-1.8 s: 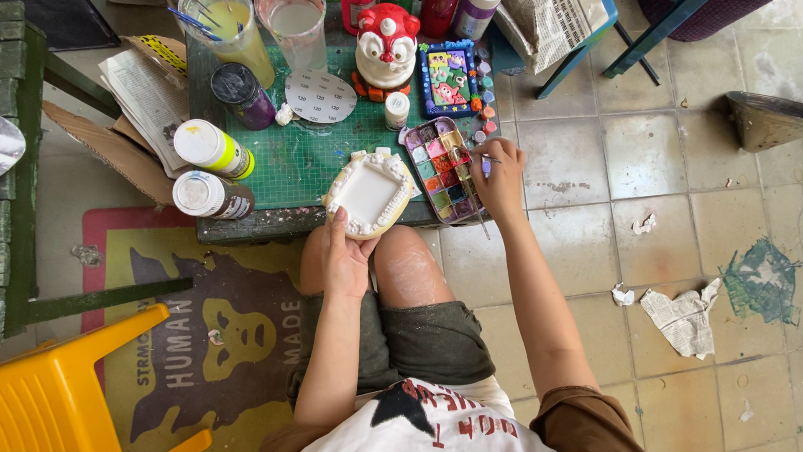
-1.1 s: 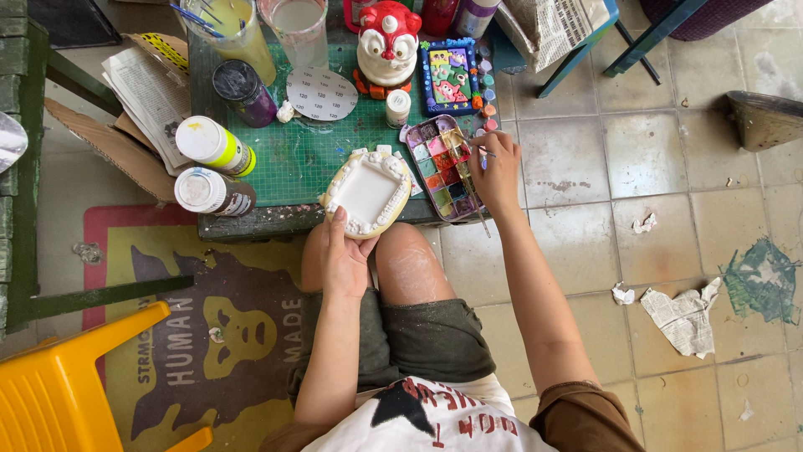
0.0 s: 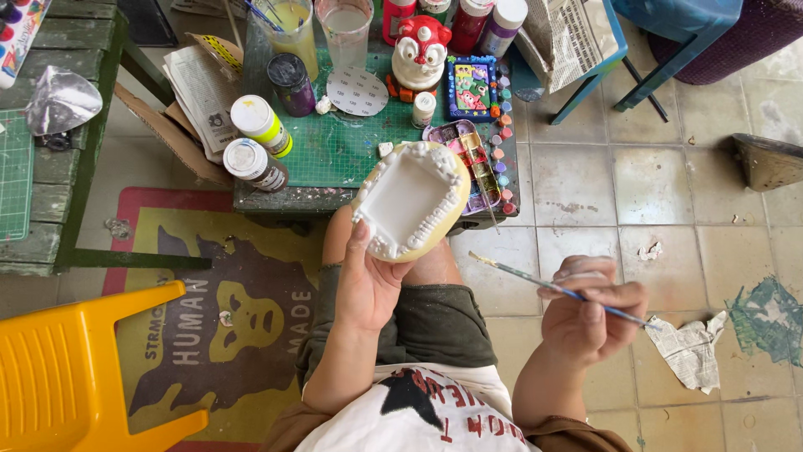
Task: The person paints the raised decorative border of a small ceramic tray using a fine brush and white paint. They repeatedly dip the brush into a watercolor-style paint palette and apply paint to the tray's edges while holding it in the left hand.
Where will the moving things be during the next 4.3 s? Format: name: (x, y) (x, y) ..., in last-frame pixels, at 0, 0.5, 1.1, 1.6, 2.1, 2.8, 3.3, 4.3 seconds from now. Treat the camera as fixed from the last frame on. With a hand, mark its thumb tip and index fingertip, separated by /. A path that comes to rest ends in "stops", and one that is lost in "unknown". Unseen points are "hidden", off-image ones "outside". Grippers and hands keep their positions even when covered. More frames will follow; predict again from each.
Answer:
white and pale yellow ceramic tray: (410, 201) (432, 226) (418, 227) (405, 228) stops
fine blue-handled paintbrush: (563, 290) (564, 340) (565, 337) (557, 349) (557, 345) (551, 368) (538, 374) (554, 358)
left hand: (354, 225)/(386, 203) (377, 257)/(399, 219) (374, 267)/(380, 218) (375, 275)/(362, 224) (370, 283)/(351, 225) (365, 280)/(365, 225) stops
right hand: (593, 300)/(594, 293) (590, 353)/(598, 338) (575, 339)/(589, 328) (569, 361)/(589, 345) (565, 353)/(582, 340) (564, 372)/(580, 366) (547, 382)/(562, 372) (569, 374)/(582, 360)

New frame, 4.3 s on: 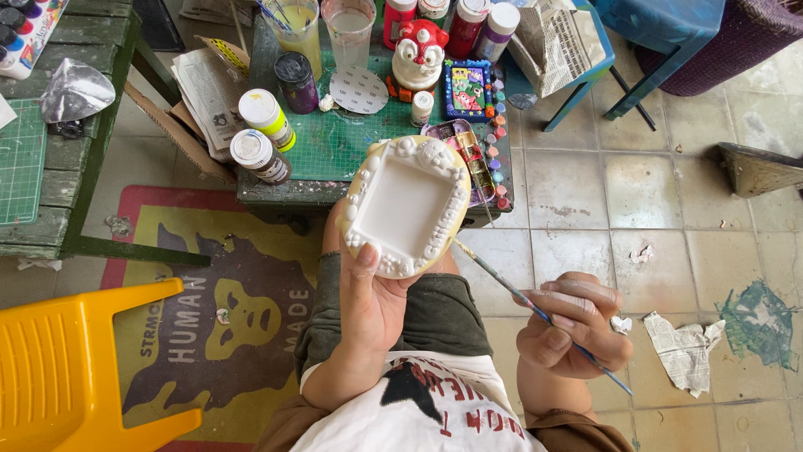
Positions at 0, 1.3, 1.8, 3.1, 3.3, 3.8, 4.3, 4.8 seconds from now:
fine blue-handled paintbrush: (543, 315) (543, 318) (540, 314) (586, 320) (568, 322) (577, 307) (566, 288) (544, 270)
left hand: (365, 247)/(367, 201) (362, 247)/(366, 202) (365, 248)/(367, 199) (357, 246)/(377, 201) (356, 247)/(378, 206) (358, 244)/(379, 206) (360, 227)/(386, 199) (357, 212)/(384, 193)
right hand: (557, 327)/(570, 317) (557, 330)/(573, 318) (549, 315)/(561, 308) (601, 333)/(616, 319) (586, 334)/(588, 319) (587, 313)/(603, 304) (575, 289)/(590, 286) (556, 272)/(572, 272)

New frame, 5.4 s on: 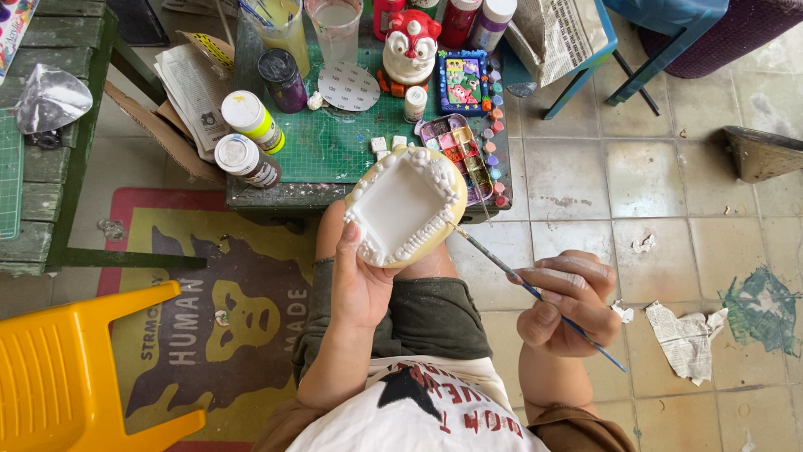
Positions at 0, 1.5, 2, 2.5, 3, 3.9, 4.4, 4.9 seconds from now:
white and pale yellow ceramic tray: (404, 207) (404, 210) (404, 207) (405, 208) (402, 204) (399, 184) (369, 180) (364, 180)
fine blue-handled paintbrush: (540, 295) (544, 298) (541, 293) (547, 280) (528, 308) (580, 249) (542, 194) (485, 138)
left hand: (345, 228)/(375, 202) (345, 231)/(375, 203) (344, 228)/(374, 201) (346, 229)/(376, 202) (344, 227)/(376, 203) (404, 228)/(380, 194) (358, 205)/(348, 184) (344, 202)/(345, 183)
right hand: (544, 298)/(557, 296) (549, 302)/(564, 295) (548, 292)/(554, 290) (557, 282)/(574, 283) (533, 304)/(549, 305) (599, 256)/(600, 257) (554, 199)/(555, 199) (484, 144)/(484, 138)

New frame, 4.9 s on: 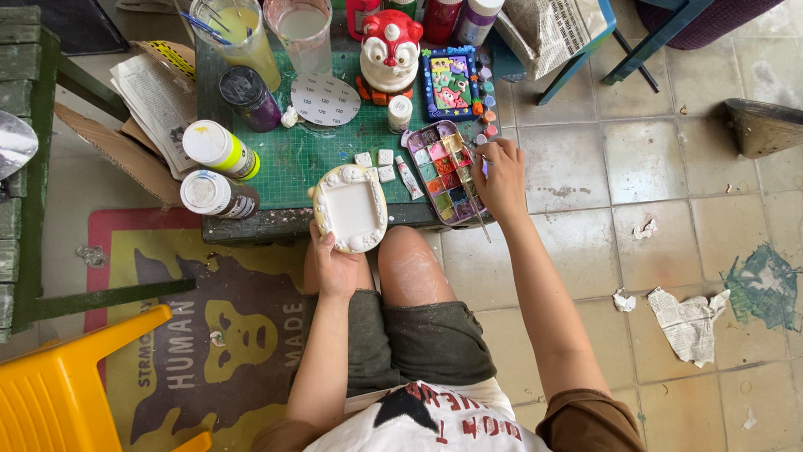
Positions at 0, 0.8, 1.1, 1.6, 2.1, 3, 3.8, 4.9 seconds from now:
white and pale yellow ceramic tray: (349, 208) (352, 208) (362, 214) (380, 226) (392, 250) stops
fine blue-handled paintbrush: (478, 152) (480, 154) (526, 193) (561, 303) (514, 383) (508, 391) (527, 390) (523, 394)
left hand: (329, 236)/(329, 212) (311, 228)/(328, 211) (322, 235)/(343, 210) (331, 262)/(355, 229) (343, 287)/(362, 253) (344, 298)/(355, 259) (340, 300)/(353, 263) (342, 299)/(357, 265)
right hand: (477, 158)/(477, 152) (482, 159)/(481, 153) (545, 194)/(532, 192) (589, 315)/(581, 312) (532, 394)/(532, 383) (516, 399)/(518, 390) (536, 396)/(539, 386) (526, 396)/(529, 390)

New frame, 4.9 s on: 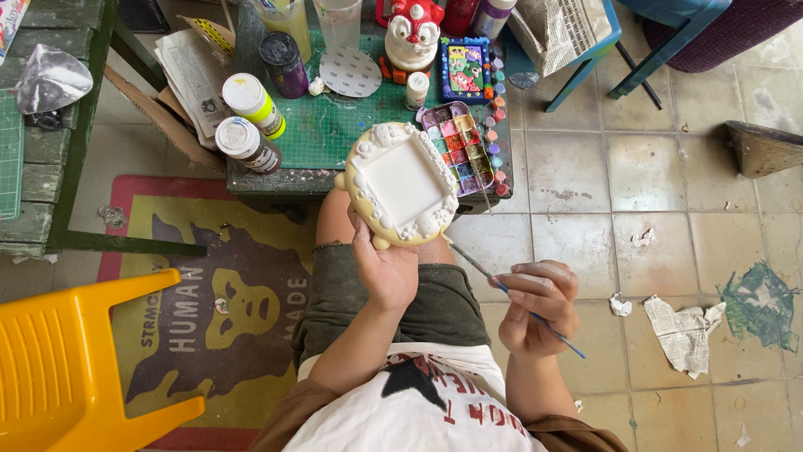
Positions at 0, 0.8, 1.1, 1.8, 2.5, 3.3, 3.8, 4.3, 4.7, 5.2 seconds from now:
fine blue-handled paintbrush: (514, 295) (514, 294) (513, 299) (541, 288) (539, 287) (541, 280) (559, 252) (547, 252) (561, 264) (555, 267)
right hand: (517, 294)/(520, 294) (522, 297)/(523, 292) (516, 302)/(520, 297) (552, 292)/(553, 286) (552, 292)/(554, 286) (553, 280)/(551, 278) (587, 252)/(576, 253) (566, 250)/(556, 245) (572, 262)/(566, 257) (567, 265)/(563, 262)

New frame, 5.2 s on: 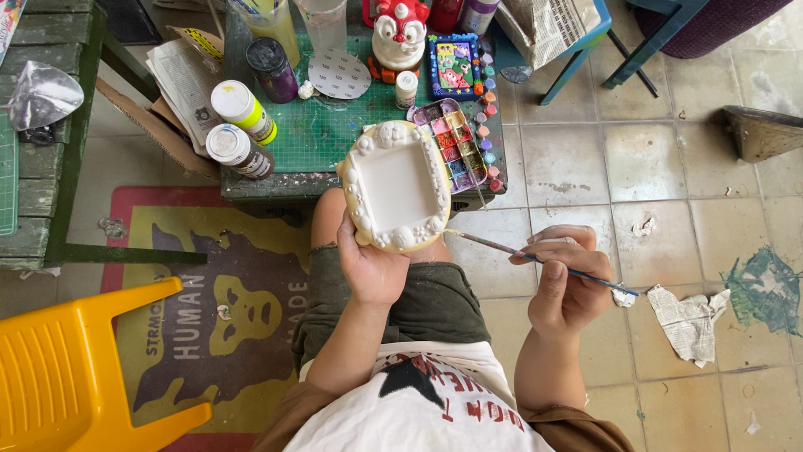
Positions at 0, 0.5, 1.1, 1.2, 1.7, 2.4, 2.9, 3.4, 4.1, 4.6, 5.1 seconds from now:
white and pale yellow ceramic tray: (395, 186) (393, 186) (394, 186) (393, 186) (393, 188) (395, 187) (397, 189) (397, 190) (397, 187) (390, 172) (378, 157)
fine blue-handled paintbrush: (542, 261) (544, 264) (547, 265) (545, 267) (545, 258) (536, 295) (526, 294) (520, 297) (516, 285) (547, 249) (566, 205)
left hand: (347, 217)/(368, 186) (345, 218)/(367, 187) (344, 217)/(365, 186) (343, 219)/(365, 187) (342, 219)/(365, 187) (344, 215)/(362, 192) (350, 212)/(373, 191) (349, 211)/(372, 192) (349, 210)/(370, 192) (348, 195)/(371, 171) (383, 198)/(353, 150)
right hand: (553, 258)/(551, 255) (559, 262)/(559, 258) (559, 265)/(562, 259) (557, 267)/(561, 261) (553, 253)/(551, 248) (553, 307)/(549, 292) (542, 307)/(535, 294) (535, 306)/(526, 295) (526, 289)/(524, 280) (563, 257)/(560, 252) (583, 212)/(578, 209)

